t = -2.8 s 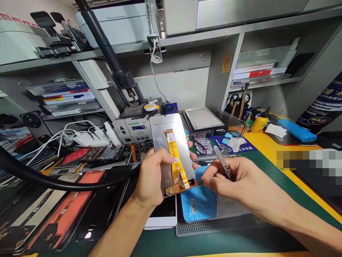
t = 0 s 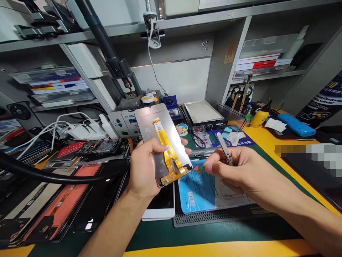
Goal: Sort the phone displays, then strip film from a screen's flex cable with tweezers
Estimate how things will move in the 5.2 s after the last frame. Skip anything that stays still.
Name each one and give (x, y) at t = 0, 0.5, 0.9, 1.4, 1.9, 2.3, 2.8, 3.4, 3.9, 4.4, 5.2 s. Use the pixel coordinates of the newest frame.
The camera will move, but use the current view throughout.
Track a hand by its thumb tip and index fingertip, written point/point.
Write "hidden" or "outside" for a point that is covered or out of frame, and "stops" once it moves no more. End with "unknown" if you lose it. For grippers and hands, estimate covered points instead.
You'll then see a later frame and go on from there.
silver phone display with orange flex cable: (162, 143) (163, 144) (163, 144) (163, 144) (162, 144) (162, 144) (164, 144) (163, 147) (165, 149) (167, 151) (167, 151)
metal tweezers: (227, 153) (227, 154) (227, 153) (228, 152) (227, 152) (226, 152) (223, 149) (234, 164) (254, 185) (244, 196) (240, 195)
left hand: (167, 146)/(178, 130) (169, 146)/(180, 130) (169, 147)/(179, 131) (168, 146)/(181, 130) (168, 146)/(180, 130) (169, 146)/(181, 130) (165, 143)/(178, 130) (151, 130)/(170, 128) (150, 133)/(171, 130) (154, 135)/(175, 132) (153, 134)/(175, 131)
right hand: (203, 167)/(214, 177) (206, 168)/(219, 176) (206, 168)/(218, 175) (206, 167)/(220, 174) (206, 166)/(216, 173) (205, 164)/(216, 172) (207, 158)/(216, 165) (235, 126)/(221, 148) (234, 177)/(231, 177) (228, 188)/(221, 189) (228, 197)/(222, 194)

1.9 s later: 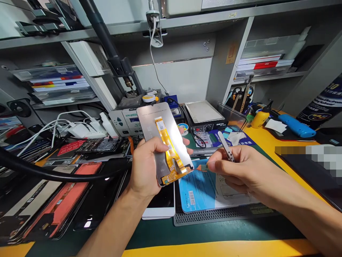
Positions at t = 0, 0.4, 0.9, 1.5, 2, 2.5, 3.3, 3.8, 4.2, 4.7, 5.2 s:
silver phone display with orange flex cable: (164, 143) (164, 143) (165, 143) (165, 146) (167, 148) (168, 150) (169, 150) (169, 151) (170, 153) (172, 153) (162, 151)
metal tweezers: (228, 152) (228, 152) (224, 149) (236, 164) (256, 184) (246, 195) (243, 194) (235, 203) (234, 204) (231, 209) (213, 217)
left hand: (170, 145)/(182, 130) (170, 145)/(182, 129) (167, 142)/(180, 129) (153, 128)/(172, 127) (151, 132)/(173, 130) (155, 134)/(176, 132) (155, 133)/(176, 130) (155, 133)/(174, 130) (158, 134)/(180, 133) (160, 134)/(182, 132) (145, 128)/(170, 126)
right hand: (207, 166)/(217, 172) (206, 164)/(217, 171) (208, 157)/(217, 165) (237, 126)/(223, 147) (236, 176)/(234, 176) (230, 188)/(224, 187) (230, 196)/(225, 193) (223, 198)/(218, 197) (230, 203)/(207, 198) (217, 203)/(206, 207) (205, 209)/(198, 216)

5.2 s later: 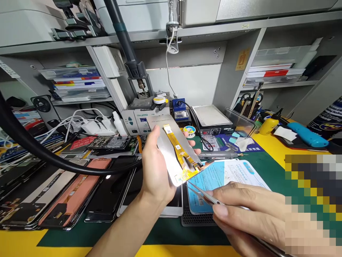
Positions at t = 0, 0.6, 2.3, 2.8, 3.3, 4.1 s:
silver phone display with orange flex cable: (175, 150) (176, 151) (176, 146) (178, 145) (181, 146) (203, 138)
metal tweezers: (230, 213) (228, 210) hidden (214, 212) (225, 191) (242, 160)
left hand: (161, 127)/(183, 126) (161, 128)/(183, 127) (157, 124)/(199, 132) (158, 123)/(202, 133) (160, 124)/(205, 135) (180, 143)/(206, 142)

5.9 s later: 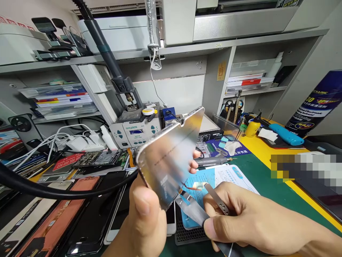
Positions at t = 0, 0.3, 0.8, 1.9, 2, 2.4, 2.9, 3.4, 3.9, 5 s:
silver phone display with orange flex cable: (172, 157) (173, 155) (174, 163) (178, 168) (178, 168) (177, 167) (175, 166) (176, 166) (176, 165) (172, 162)
metal tweezers: (223, 207) (227, 196) (242, 179) (206, 174) (206, 174) (204, 176) (202, 176) (202, 178) (202, 178) (206, 187)
right hand: (203, 234)/(230, 246) (205, 200)/(207, 228) (228, 139)/(226, 167) (208, 163)/(201, 171) (207, 165)/(200, 173) (205, 166)/(199, 175) (204, 166)/(199, 176) (202, 165)/(195, 172) (203, 166)/(196, 178) (208, 180)/(210, 186)

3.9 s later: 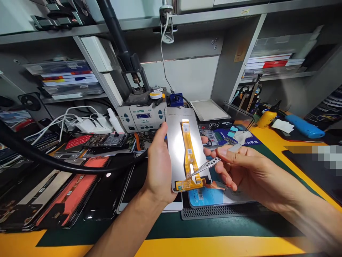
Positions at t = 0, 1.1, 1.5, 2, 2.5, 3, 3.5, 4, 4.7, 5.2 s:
silver phone display with orange flex cable: (186, 148) (184, 145) (183, 146) (182, 145) (174, 144) (168, 137) (163, 136) (156, 135) (155, 131) (155, 134)
metal tweezers: (215, 161) (221, 169) (220, 171) (221, 170) (221, 167) (223, 169) (217, 166) (211, 165) (212, 169) (225, 168)
left hand: (168, 126)/(201, 130) (164, 123)/(202, 130) (163, 125)/(199, 128) (161, 124)/(195, 130) (154, 124)/(185, 122) (142, 121)/(182, 117) (136, 125)/(174, 115) (126, 124)/(164, 110) (123, 121)/(167, 109) (125, 121)/(167, 111)
right hand: (217, 149)/(208, 162) (225, 162)/(224, 169) (226, 162)/(223, 164) (226, 163)/(223, 162) (225, 161)/(220, 162) (229, 160)/(224, 162) (222, 158)/(215, 165) (216, 157)/(206, 160) (219, 163)/(210, 169) (228, 164)/(223, 165)

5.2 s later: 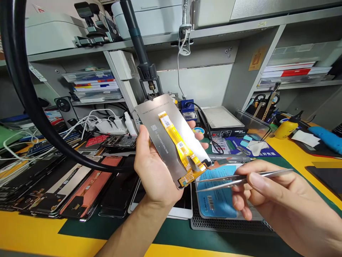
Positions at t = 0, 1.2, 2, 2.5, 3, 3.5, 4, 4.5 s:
silver phone display with orange flex cable: (172, 140) (191, 147) (198, 150) (201, 151) stops
metal tweezers: (242, 179) (260, 218) (258, 216) (257, 217) stops
left hand: (146, 126)/(185, 119) (167, 127)/(208, 129) (177, 127)/(225, 144) (183, 127)/(227, 147) (184, 127)/(224, 141) (186, 127)/(225, 141) (185, 128)/(225, 143) (186, 128)/(226, 144)
right hand: (245, 175)/(240, 176) (248, 226)/(241, 214) (248, 222)/(245, 217) (247, 227)/(245, 219) (248, 227)/(242, 219) (247, 227)/(244, 219) (247, 230)/(243, 221) (243, 226)/(240, 216)

